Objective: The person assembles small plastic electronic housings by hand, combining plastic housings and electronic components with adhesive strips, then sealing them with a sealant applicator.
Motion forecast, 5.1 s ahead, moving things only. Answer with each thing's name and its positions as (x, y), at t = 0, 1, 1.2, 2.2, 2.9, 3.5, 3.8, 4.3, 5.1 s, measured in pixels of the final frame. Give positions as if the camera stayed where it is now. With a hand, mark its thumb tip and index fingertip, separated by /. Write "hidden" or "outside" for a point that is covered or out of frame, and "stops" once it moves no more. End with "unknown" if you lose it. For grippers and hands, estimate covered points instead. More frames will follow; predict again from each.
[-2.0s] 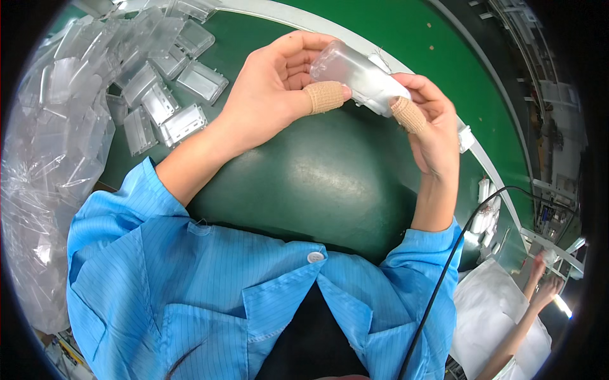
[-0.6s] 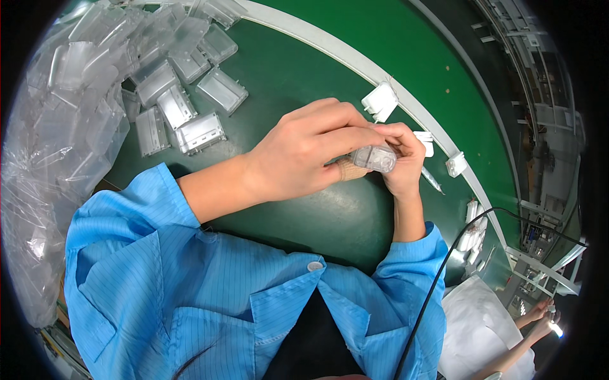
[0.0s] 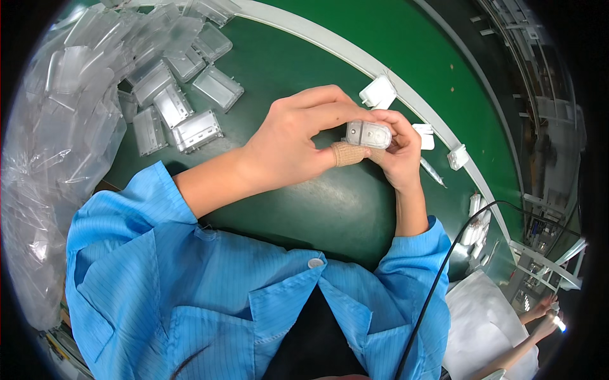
clear plastic housing with white wired insert: (368, 134) (370, 132) (357, 109) (354, 105) (349, 94) (365, 124) (356, 123) (356, 134) (352, 139)
left hand: (363, 154)/(374, 121) (361, 150)/(371, 119) (357, 121)/(357, 93) (356, 118)/(357, 83) (347, 92)/(340, 62) (332, 147)/(365, 98) (345, 159)/(373, 97) (341, 167)/(373, 103) (331, 165)/(371, 112)
right hand: (360, 147)/(367, 114) (360, 153)/(365, 122) (362, 148)/(364, 116) (360, 139)/(363, 109) (371, 139)/(373, 103) (358, 154)/(377, 93) (350, 156)/(375, 93) (349, 169)/(374, 104) (346, 170)/(373, 108)

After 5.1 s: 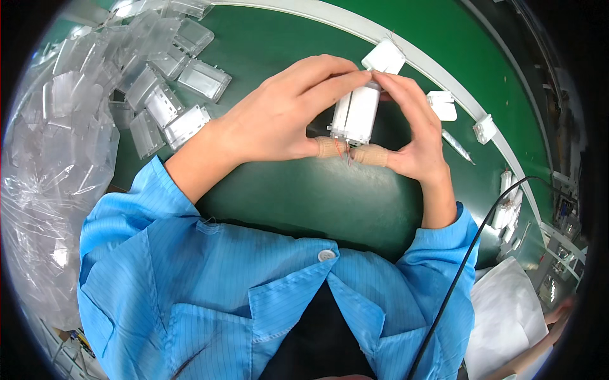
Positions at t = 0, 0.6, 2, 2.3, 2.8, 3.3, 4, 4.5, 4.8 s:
clear plastic housing with white wired insert: (355, 113) (350, 126) (350, 127) (351, 123) (353, 124) (351, 121) (358, 101) (343, 93) (353, 109)
left hand: (336, 145)/(371, 79) (335, 155)/(364, 95) (343, 157)/(369, 94) (342, 152)/(367, 95) (340, 153)/(367, 91) (343, 149)/(366, 90) (347, 124)/(354, 63) (318, 118)/(351, 72) (335, 135)/(365, 84)
right hand: (355, 150)/(374, 74) (353, 156)/(366, 94) (355, 159)/(366, 94) (354, 155)/(364, 92) (357, 154)/(364, 89) (355, 151)/(362, 90) (364, 133)/(373, 72) (351, 131)/(352, 79) (351, 141)/(364, 75)

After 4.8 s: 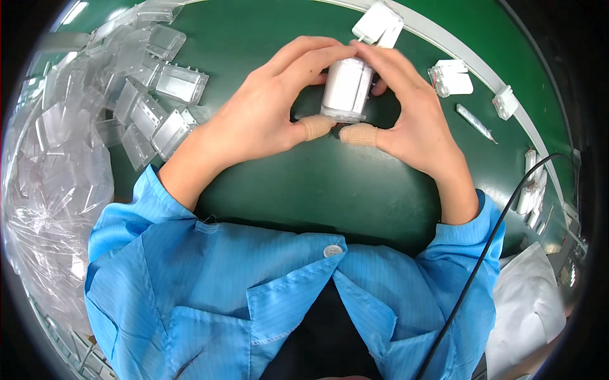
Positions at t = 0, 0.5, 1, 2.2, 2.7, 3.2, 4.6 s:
clear plastic housing with white wired insert: (347, 89) (348, 99) (348, 104) (341, 108) (342, 109) (347, 106) (357, 106)
left hand: (331, 122)/(356, 59) (336, 136)/(355, 65) (339, 138)/(354, 71) (331, 146)/(350, 73) (330, 142)/(350, 75) (328, 143)/(353, 71) (339, 140)/(356, 72)
right hand: (352, 126)/(354, 49) (354, 136)/(360, 63) (350, 139)/(354, 70) (351, 141)/(354, 74) (357, 142)/(356, 77) (355, 147)/(358, 71) (351, 144)/(359, 71)

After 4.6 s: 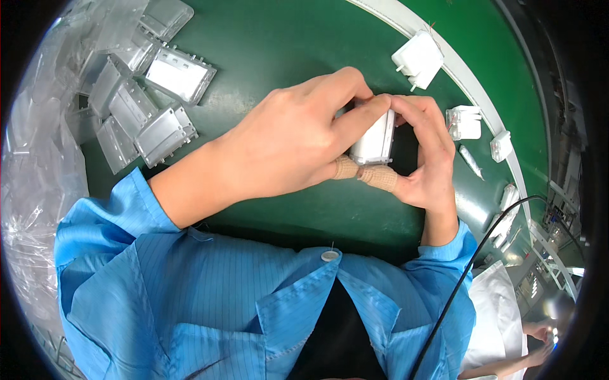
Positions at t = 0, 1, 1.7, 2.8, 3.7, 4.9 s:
clear plastic housing with white wired insert: (375, 136) (374, 136) (364, 110) (371, 133) (367, 135) (352, 128)
left hand: (348, 165)/(386, 104) (349, 155)/(386, 100) (352, 128)/(384, 101) (356, 141)/(388, 122) (353, 147)/(375, 115) (364, 151)/(370, 111)
right hand: (358, 170)/(386, 99) (351, 173)/(383, 98) (378, 147)/(394, 111) (377, 155)/(398, 127) (367, 155)/(395, 127) (386, 160)/(402, 113)

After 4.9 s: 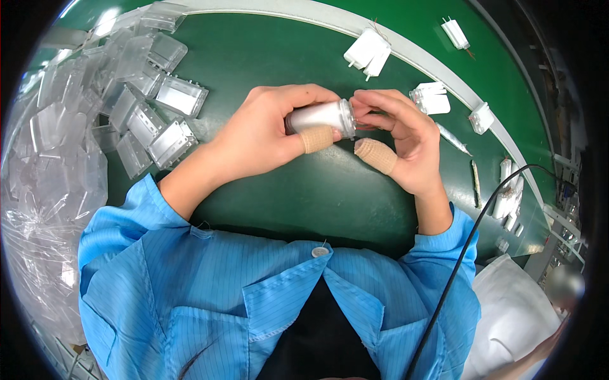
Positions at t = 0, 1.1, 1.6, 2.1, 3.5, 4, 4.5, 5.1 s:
clear plastic housing with white wired insert: (321, 120) (332, 135) (330, 129) (331, 114) (322, 101) (324, 98) (340, 114) (342, 110)
beige tape-wrapped pry tool: (476, 183) (476, 183) (476, 183) hidden (401, 180) (371, 188) (392, 202) (384, 204)
left hand: (334, 137)/(336, 105) (324, 147)/(337, 121) (326, 137)/(340, 115) (337, 133)/(356, 82) (336, 120)/(339, 63) (334, 121)/(323, 59) (334, 138)/(340, 70) (333, 131)/(342, 63)
right hand: (356, 142)/(357, 97) (357, 145)/(351, 118) (411, 128)/(414, 106) (461, 158)/(461, 135) (354, 155)/(387, 146) (337, 157)/(350, 148) (338, 131)/(339, 114) (340, 148)/(342, 127)

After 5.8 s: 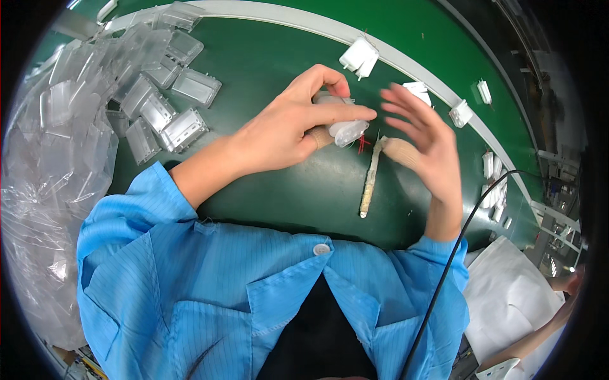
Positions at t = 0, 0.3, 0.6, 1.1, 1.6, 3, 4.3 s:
clear plastic housing with white wired insert: (343, 121) (336, 125) (334, 126) (344, 121) (348, 125) (349, 126) (350, 130)
left hand: (324, 135)/(367, 117) (329, 138)/(359, 95) (323, 134)/(345, 101) (322, 161)/(351, 96) (331, 161)/(357, 92) (330, 151)/(365, 94) (331, 151)/(368, 103)
right hand: (381, 149)/(389, 90) (357, 146)/(351, 92) (347, 152)/(344, 98) (355, 154)/(355, 90) (347, 162)/(358, 89) (349, 157)/(365, 91) (351, 155)/(366, 95)

